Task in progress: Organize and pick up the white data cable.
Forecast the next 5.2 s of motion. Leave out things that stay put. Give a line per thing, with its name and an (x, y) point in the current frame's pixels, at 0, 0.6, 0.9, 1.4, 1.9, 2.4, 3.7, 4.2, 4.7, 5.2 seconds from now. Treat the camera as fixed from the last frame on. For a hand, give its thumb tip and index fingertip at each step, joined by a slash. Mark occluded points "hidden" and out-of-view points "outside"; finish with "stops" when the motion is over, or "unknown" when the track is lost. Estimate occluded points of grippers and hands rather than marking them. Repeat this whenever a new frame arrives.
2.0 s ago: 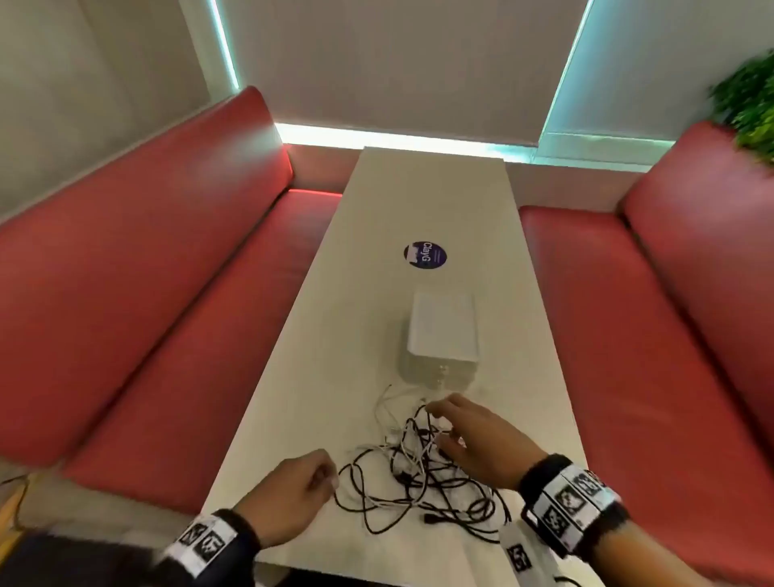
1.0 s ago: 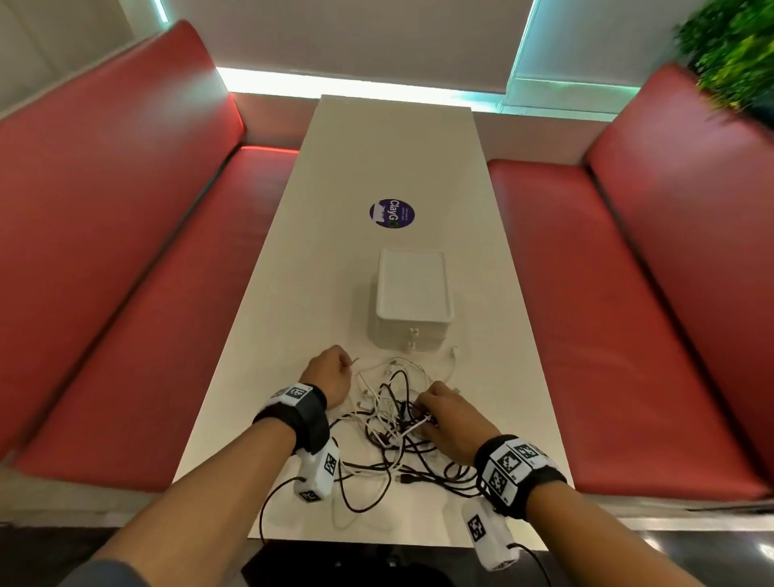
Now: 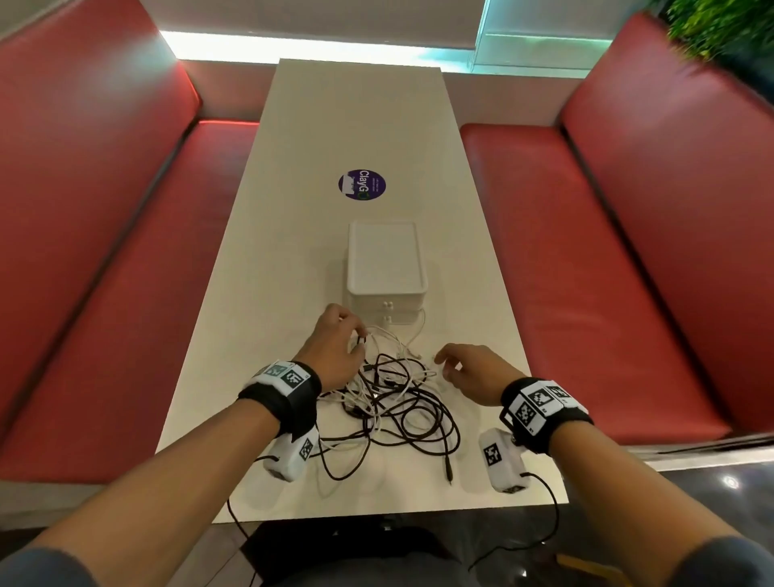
white USB data cable: (387, 361) (387, 361) (383, 358) (389, 338) (379, 309) (398, 305) (370, 315) (377, 285) (406, 322) (375, 322)
left hand: (365, 343)/(367, 337) (376, 358)/(375, 364) (372, 364)/(372, 361) (378, 327)/(382, 328) (353, 306)/(361, 315) (366, 346)/(365, 364) (370, 309)/(369, 342) (372, 324)/(367, 339) (358, 330)/(355, 352) (363, 325)/(359, 344)
right hand: (449, 368)/(436, 361) (425, 345)/(414, 334) (399, 350)/(398, 339) (403, 345)/(407, 338) (406, 323)/(402, 318) (436, 218)/(430, 224) (372, 300)/(374, 319) (363, 292)/(369, 302) (385, 274)/(401, 295) (369, 340)/(385, 344)

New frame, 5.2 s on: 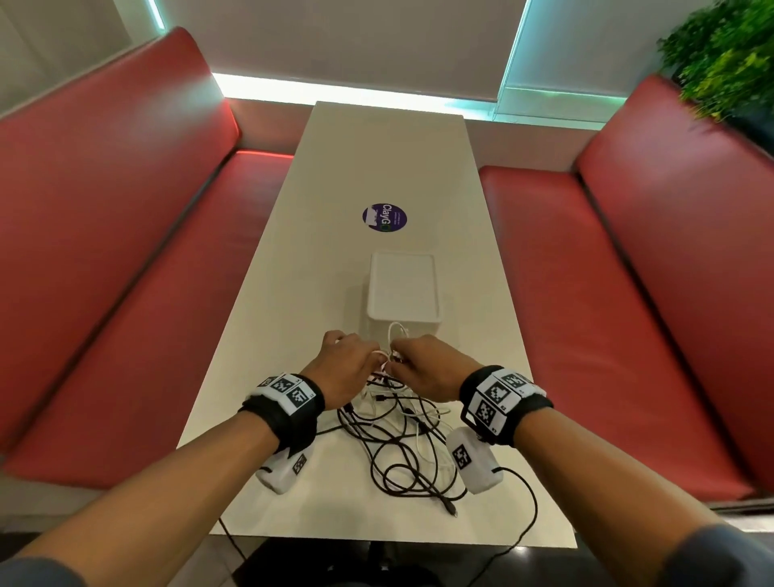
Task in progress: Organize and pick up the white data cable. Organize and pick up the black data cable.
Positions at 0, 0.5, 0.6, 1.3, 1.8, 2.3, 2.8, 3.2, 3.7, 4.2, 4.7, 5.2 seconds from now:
white USB data cable: (395, 345) (432, 271) (430, 288) (470, 382) (470, 359) stops
black data cable: (385, 414) (385, 414) (385, 414) (385, 414) (385, 414) (385, 414) (404, 412) (417, 379) (425, 354) (405, 362) (402, 335) (453, 269)
left hand: (380, 348)/(375, 367) (370, 385)/(361, 390) (364, 376)/(359, 375) (368, 380)/(378, 363) (362, 397)/(367, 395) (364, 352)/(372, 347) (383, 364)/(391, 350) (414, 360)/(417, 376) (412, 372)/(403, 394) (391, 359)/(385, 373) (393, 348)/(390, 364) (377, 372)/(356, 393)
right hand: (385, 363)/(400, 368) (451, 245)/(453, 268) (438, 266)/(444, 288) (462, 362)/(453, 367) (444, 406)/(441, 402) (434, 370)/(437, 368) (422, 452)/(431, 436) (406, 364)/(406, 371) (446, 293)/(438, 299) (405, 353)/(416, 375) (393, 337)/(404, 356) (463, 241)/(455, 262)

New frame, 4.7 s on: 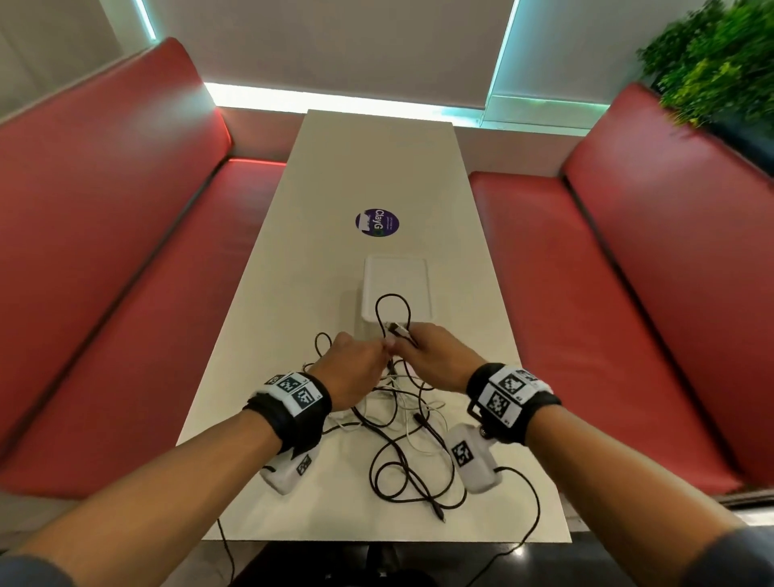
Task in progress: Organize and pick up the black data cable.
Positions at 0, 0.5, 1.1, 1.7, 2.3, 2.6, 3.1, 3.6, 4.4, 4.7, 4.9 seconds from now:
black data cable: (397, 333) (444, 268) (371, 370) (401, 340) (410, 297) (423, 289) (488, 394) (506, 473) (528, 479) stops
left hand: (388, 349)/(385, 364) (372, 373)/(352, 394) (379, 371)/(373, 387) (373, 349)/(366, 374) (372, 362)/(363, 376) (348, 394)/(336, 388) (336, 395)/(342, 375) (380, 392)/(401, 376) (415, 390)/(412, 386) (420, 384)/(416, 383) (415, 382)/(409, 388)
right hand: (388, 337)/(398, 356) (454, 242)/(446, 263) (369, 362)/(381, 361) (403, 340)/(413, 352) (408, 285)/(404, 298) (419, 280)/(423, 299) (481, 404)/(496, 383) (448, 402)/(451, 406) (439, 416)/(450, 419) (440, 396)/(450, 405) (437, 409)/(448, 416)

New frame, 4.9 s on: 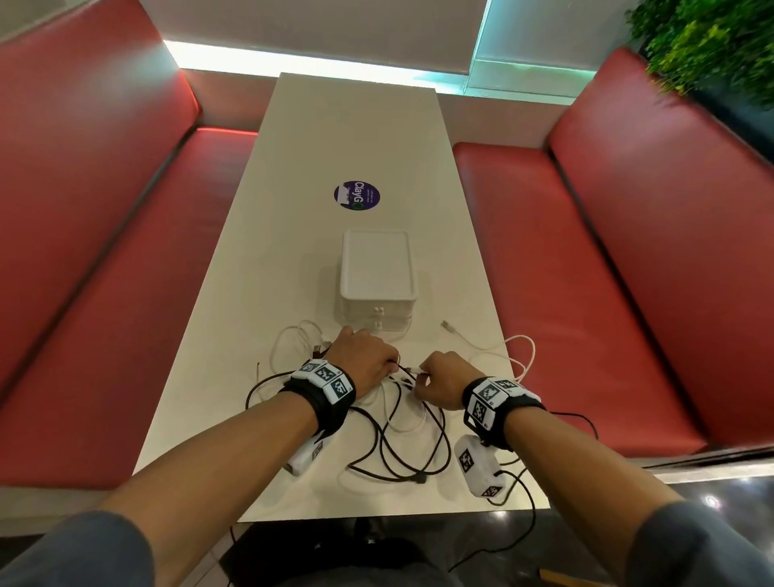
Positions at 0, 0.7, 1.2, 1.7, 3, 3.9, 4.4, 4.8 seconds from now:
black data cable: (514, 448) (489, 443) (491, 438) (506, 438) hidden hidden hidden hidden
long black data cable: (400, 433) (397, 409) (424, 329) (430, 335) (362, 323) (362, 334) (393, 281) (407, 284)
left hand: (397, 360)/(391, 365) (389, 355)/(400, 344) (425, 396)/(424, 382) (376, 371)/(357, 386) (381, 344)/(368, 361) (370, 345)/(377, 346) (353, 342)/(349, 349) (363, 345)/(358, 335)
right hand: (419, 386)/(430, 392) (406, 341)/(410, 353) (415, 271)/(412, 286) (436, 245)/(426, 266) (365, 310)/(376, 330) (357, 325)/(373, 348) (409, 260)/(409, 274) (425, 268)/(428, 281)

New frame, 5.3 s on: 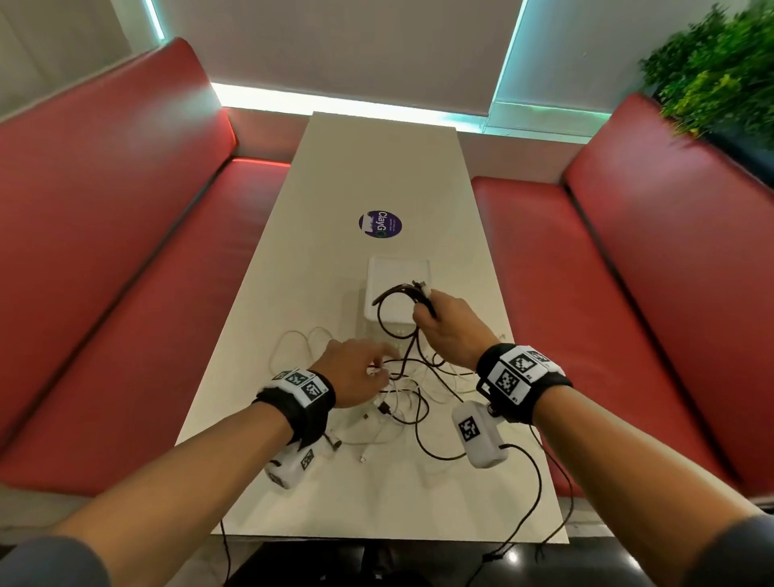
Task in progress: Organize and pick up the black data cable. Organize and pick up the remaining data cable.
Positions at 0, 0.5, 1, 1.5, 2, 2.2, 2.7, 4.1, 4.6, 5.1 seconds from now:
long black data cable: (406, 317) (402, 319) (404, 341) (398, 356) (437, 273) (420, 331) (397, 355) (380, 342) (484, 347) (498, 371)
left hand: (388, 369)/(399, 354) (401, 336)/(401, 364) (399, 353)/(399, 379) (406, 376)/(396, 402) (383, 369)/(368, 389) (385, 356)/(375, 381) (396, 372)/(400, 386) (406, 363)/(404, 379) (391, 385)/(387, 384) (354, 383)/(359, 382)
right hand: (418, 304)/(424, 319) (399, 313)/(413, 331) (397, 351)/(418, 356) (406, 377)/(408, 367) (438, 258)/(444, 271) (409, 318)/(422, 330) (401, 364)/(406, 371) (399, 346)/(399, 348) (497, 341)/(510, 342) (527, 356)/(527, 358)

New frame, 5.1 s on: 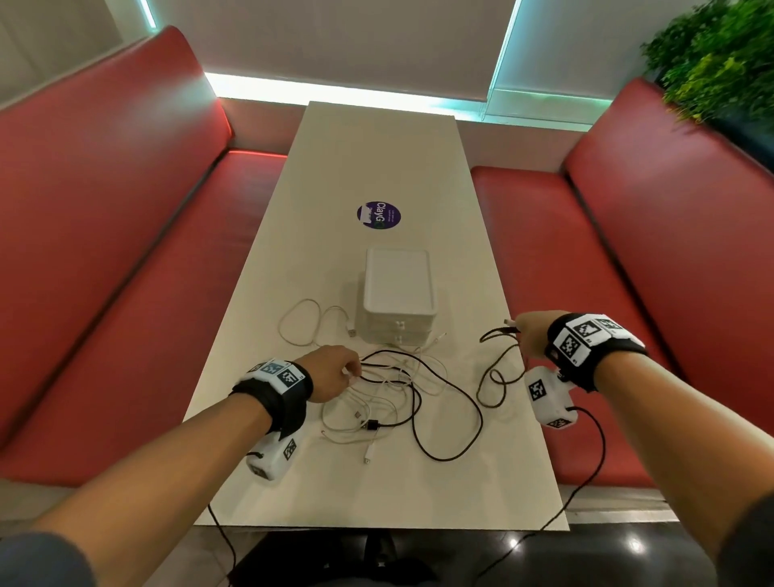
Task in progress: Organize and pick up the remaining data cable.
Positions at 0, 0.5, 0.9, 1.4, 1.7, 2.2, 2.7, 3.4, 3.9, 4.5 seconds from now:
long black data cable: (498, 361) (485, 348) (469, 343) (468, 335) (467, 339) (474, 335) (448, 308) (409, 320) (422, 305) (428, 305)
thin white data cable: (312, 323) (312, 323) (312, 323) (312, 323) (312, 323) (323, 327) (379, 328) (386, 327) (389, 272) (393, 270)
left hand: (354, 374)/(359, 374) (357, 367)/(358, 370) (376, 348)/(388, 341) (386, 359)/(396, 355) (395, 358)/(397, 354) (403, 354)/(401, 358) (422, 327)/(423, 327) (379, 331)/(391, 337) (374, 317)/(378, 338) (399, 304)/(409, 309)
right hand: (528, 346)/(528, 348) (491, 309)/(503, 304) (454, 333)/(449, 348) (458, 332)/(456, 335) (454, 342)/(453, 351) (458, 328)/(449, 341) (434, 286)/(427, 305) (390, 333)/(402, 343) (407, 311)/(413, 326) (425, 309)/(433, 322)

